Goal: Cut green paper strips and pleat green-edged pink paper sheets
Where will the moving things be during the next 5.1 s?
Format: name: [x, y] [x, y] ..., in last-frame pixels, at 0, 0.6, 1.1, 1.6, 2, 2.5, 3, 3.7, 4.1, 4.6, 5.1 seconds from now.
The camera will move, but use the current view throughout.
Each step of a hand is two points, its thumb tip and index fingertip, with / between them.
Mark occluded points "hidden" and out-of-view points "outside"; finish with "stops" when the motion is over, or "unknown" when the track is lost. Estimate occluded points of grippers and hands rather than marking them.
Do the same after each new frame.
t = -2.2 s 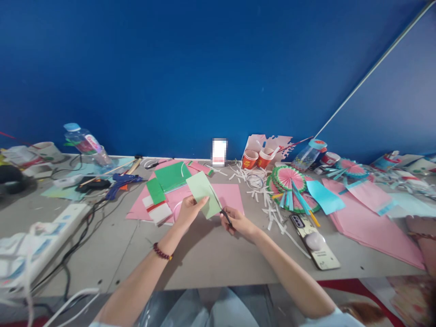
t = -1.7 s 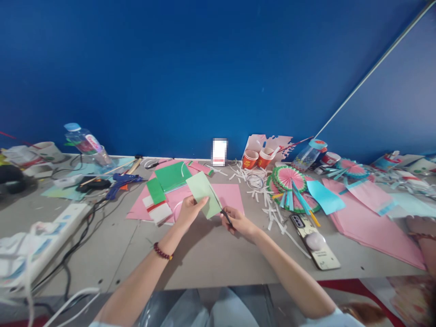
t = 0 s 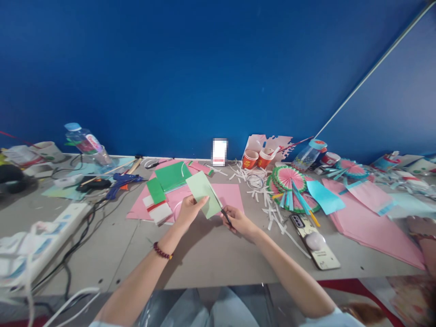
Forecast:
light green folded paper: [204, 194] [203, 194] [202, 195] [205, 198] [207, 201] stops

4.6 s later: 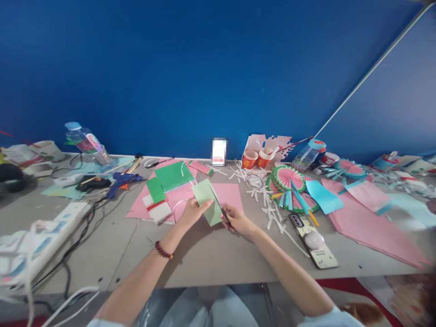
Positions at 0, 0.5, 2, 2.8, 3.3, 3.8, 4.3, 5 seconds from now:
black-handled scissors: [221, 209] [221, 210] [222, 208] [227, 207] [224, 208] [231, 202] stops
light green folded paper: [208, 201] [207, 202] [213, 212] [180, 206] [174, 201] [183, 181] [179, 162] [182, 166]
left hand: [212, 200]/[211, 207] [208, 197]/[208, 200] [214, 203]/[213, 208] [185, 191]/[184, 199] [176, 188]/[174, 194] [180, 179]/[174, 186] [178, 164]/[174, 165] [163, 197]/[159, 193]
right hand: [219, 214]/[225, 216] [218, 214]/[225, 217] [219, 213]/[223, 217] [231, 208]/[226, 217] [226, 209]/[223, 218] [230, 201]/[228, 209] stops

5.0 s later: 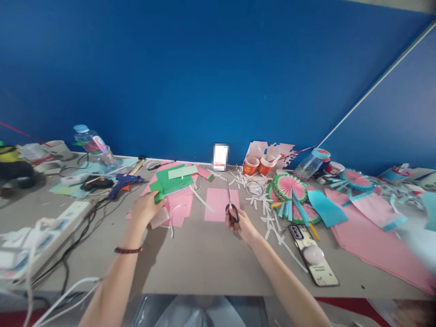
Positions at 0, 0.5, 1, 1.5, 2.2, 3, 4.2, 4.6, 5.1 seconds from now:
black-handled scissors: [231, 207] [233, 205] [234, 207] [234, 206] [223, 215] stops
dark green folded paper: [157, 192] [186, 190] [220, 209] [221, 202] [202, 185] stops
left hand: [163, 199]/[159, 196] [184, 195]/[187, 183] [212, 194]/[212, 192] [221, 208]/[219, 203] [203, 192]/[193, 182] [206, 195]/[198, 182] stops
right hand: [231, 207]/[228, 214] [228, 208]/[229, 210] [224, 216]/[229, 208] [225, 213]/[230, 208] [218, 217]/[221, 220] stops

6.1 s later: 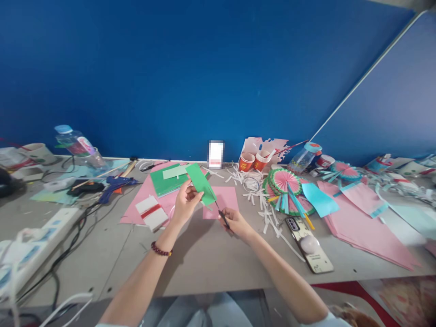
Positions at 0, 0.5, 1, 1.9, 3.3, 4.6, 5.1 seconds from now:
dark green folded paper: [201, 184] [201, 185] [201, 185] [201, 185] [202, 189] [207, 193] [206, 193]
left hand: [202, 193]/[193, 180] [202, 193]/[193, 180] [202, 193]/[193, 180] [202, 193]/[193, 181] [205, 194]/[201, 187] [210, 198]/[206, 190] [210, 198]/[206, 190]

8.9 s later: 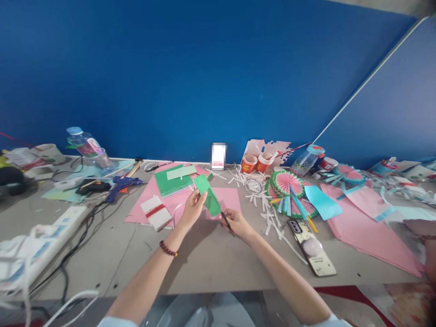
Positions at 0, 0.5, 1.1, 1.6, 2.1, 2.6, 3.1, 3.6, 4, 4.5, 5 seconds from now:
left hand: [207, 193]/[203, 200] [208, 193]/[206, 199] [208, 193]/[206, 198] [213, 197]/[210, 203] [214, 199]/[211, 205] stops

